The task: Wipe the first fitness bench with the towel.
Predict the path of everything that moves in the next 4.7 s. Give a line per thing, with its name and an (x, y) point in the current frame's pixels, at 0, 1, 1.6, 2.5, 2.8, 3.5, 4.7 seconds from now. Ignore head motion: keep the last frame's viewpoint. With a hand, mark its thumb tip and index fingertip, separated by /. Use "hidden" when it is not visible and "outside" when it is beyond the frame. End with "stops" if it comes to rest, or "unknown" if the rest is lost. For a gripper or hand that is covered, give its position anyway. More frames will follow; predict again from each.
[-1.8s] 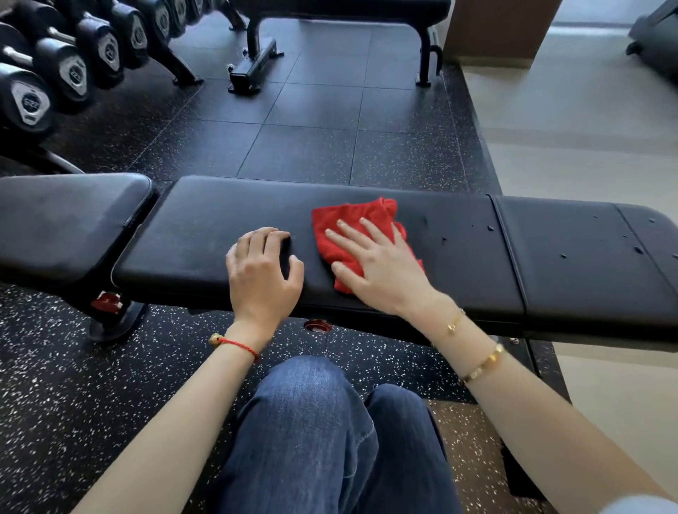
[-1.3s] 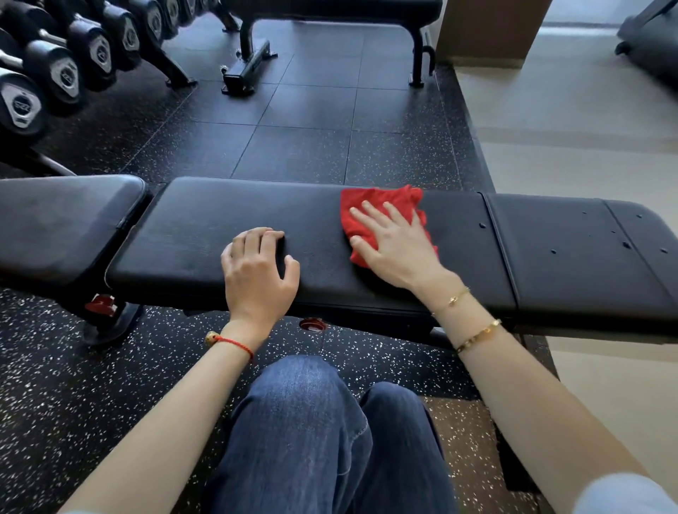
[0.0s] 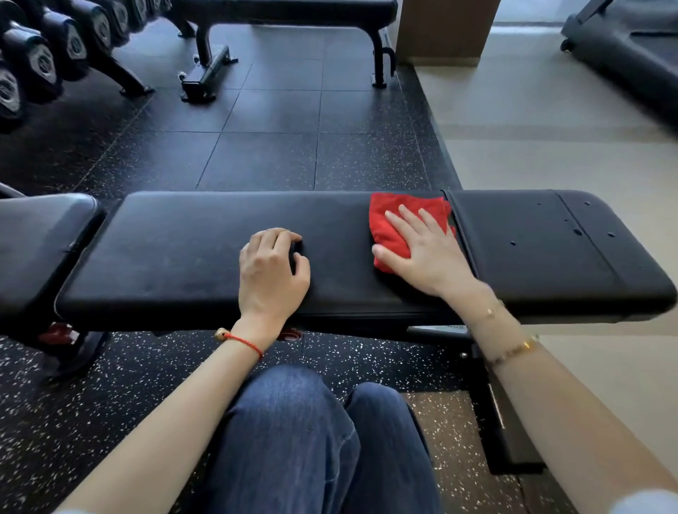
red towel: (409, 229) (413, 264) (397, 258) (414, 233) (397, 268) (394, 244) (363, 258)
right hand: (376, 247)/(389, 212) (392, 290)/(396, 246) (373, 284)/(377, 241) (375, 254)/(386, 217) (372, 295)/(374, 250) (372, 266)/(373, 228) (335, 295)/(334, 246)

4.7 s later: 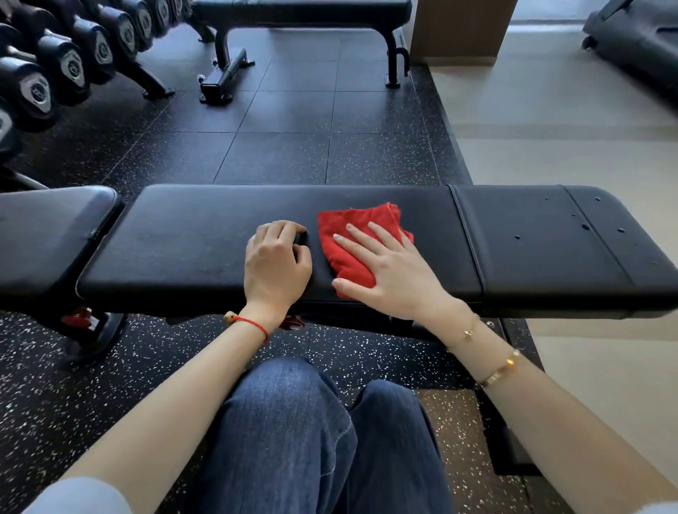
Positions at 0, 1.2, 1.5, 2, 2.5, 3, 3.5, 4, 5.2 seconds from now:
red towel: (363, 247) (406, 239) (485, 196) (485, 250) (511, 237) (527, 227) (548, 210) (542, 214) (527, 236)
left hand: (295, 249)/(300, 235) (295, 250)/(298, 237) (373, 239)/(378, 227) (422, 252)/(421, 242) (418, 252)/(424, 240) (420, 253)/(425, 241) (435, 245)/(434, 233) stops
right hand: (336, 282)/(336, 236) (401, 270)/(390, 229) (469, 209)/(493, 179) (443, 287)/(468, 237) (476, 260)/(475, 225) (496, 242)/(486, 214) (519, 216)/(510, 195) (526, 226)/(513, 201) (518, 261)/(502, 227)

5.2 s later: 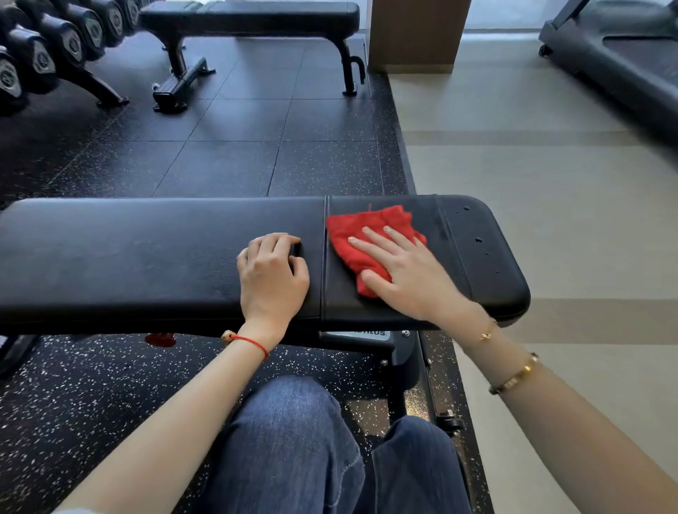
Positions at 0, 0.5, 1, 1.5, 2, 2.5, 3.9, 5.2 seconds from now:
red towel: (374, 247) (369, 229) (391, 219) (418, 234) (412, 263) (399, 259) (395, 224) (376, 252)
right hand: (363, 272)/(352, 238) (344, 249)/(337, 217) (359, 227)/(361, 201) (388, 244)/(390, 215) (400, 279)/(391, 247) (381, 280)/(376, 244) (375, 237)/(378, 209) (366, 277)/(356, 243)

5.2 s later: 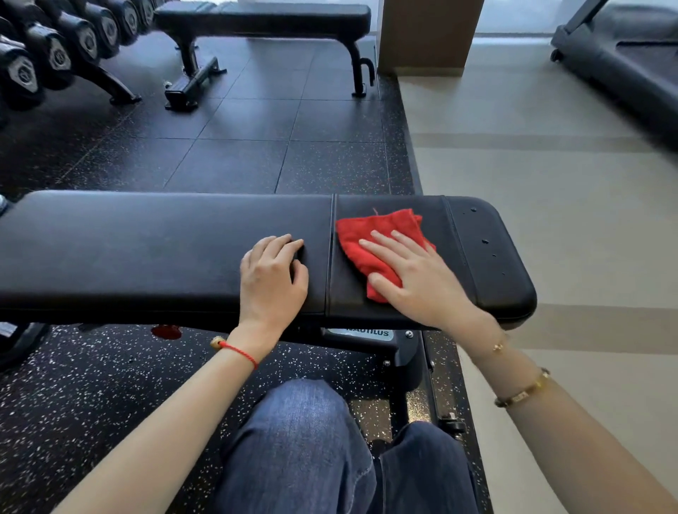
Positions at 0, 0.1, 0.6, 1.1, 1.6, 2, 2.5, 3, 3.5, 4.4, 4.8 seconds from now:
red towel: (382, 250) (403, 242) (385, 272) (381, 250) (385, 221) (414, 266) (471, 228) (484, 227) (465, 265) (471, 251) (398, 231)
left hand: (293, 264)/(296, 244) (287, 273)/(288, 252) (282, 274)/(286, 253) (288, 274)/(285, 255) (286, 273)/(285, 254) (300, 272)/(294, 253) (353, 265)/(352, 247) stops
right hand: (371, 275)/(362, 241) (388, 261)/(383, 229) (372, 304)/(360, 264) (356, 272)/(348, 239) (355, 229)/(354, 206) (388, 287)/(387, 250) (441, 234)/(444, 209) (461, 236)/(463, 210) (445, 288)/(434, 250) (455, 261)/(449, 231) (370, 248)/(363, 219)

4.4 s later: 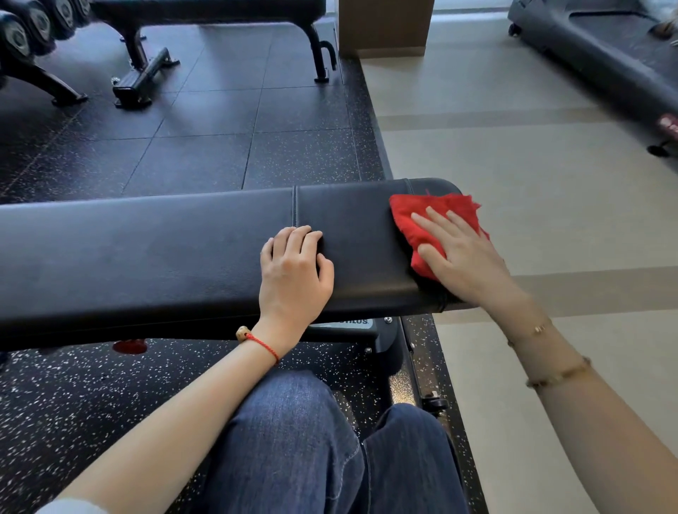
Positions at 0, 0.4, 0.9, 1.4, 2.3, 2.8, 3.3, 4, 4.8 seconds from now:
red towel: (435, 232) (362, 218) (416, 202) (415, 232) (373, 211) (359, 223) (283, 237) (303, 251) (319, 213)
left hand: (316, 256)/(313, 237) (315, 258)/(313, 241) (259, 265)/(261, 253) (255, 266)/(257, 254) (254, 264)/(259, 254) (232, 270)/(233, 254) (225, 270)/(222, 248) (228, 269)/(223, 249) (214, 228)/(227, 212)
right hand: (420, 244)/(413, 214) (334, 238)/(325, 209) (389, 204)/(386, 184) (407, 244)/(395, 216) (344, 218)/(338, 196) (343, 235)/(333, 208) (260, 260)/(248, 229) (303, 251)/(344, 227) (314, 204)/(320, 200)

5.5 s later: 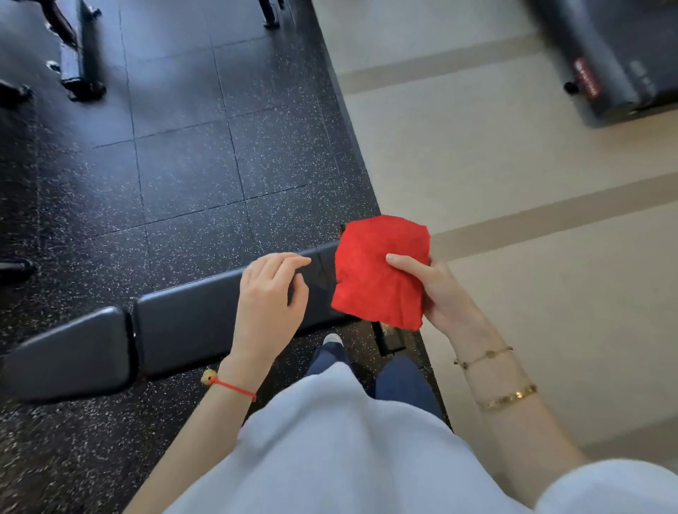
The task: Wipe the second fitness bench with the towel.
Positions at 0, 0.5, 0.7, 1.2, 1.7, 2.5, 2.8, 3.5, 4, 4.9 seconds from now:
red towel: (381, 271) (475, 242) (537, 214) (648, 149) (585, 62) outside outside outside outside outside
left hand: (293, 275)/(303, 264) (383, 226)/(394, 217) (451, 209)/(460, 198) (569, 159)/(575, 146) (516, 76)/(519, 64) outside outside outside outside outside
right hand: (386, 258)/(383, 247) (478, 232)/(485, 213) (541, 203)/(541, 183) (658, 134)/(644, 122) (588, 49)/(583, 39) outside outside outside outside outside

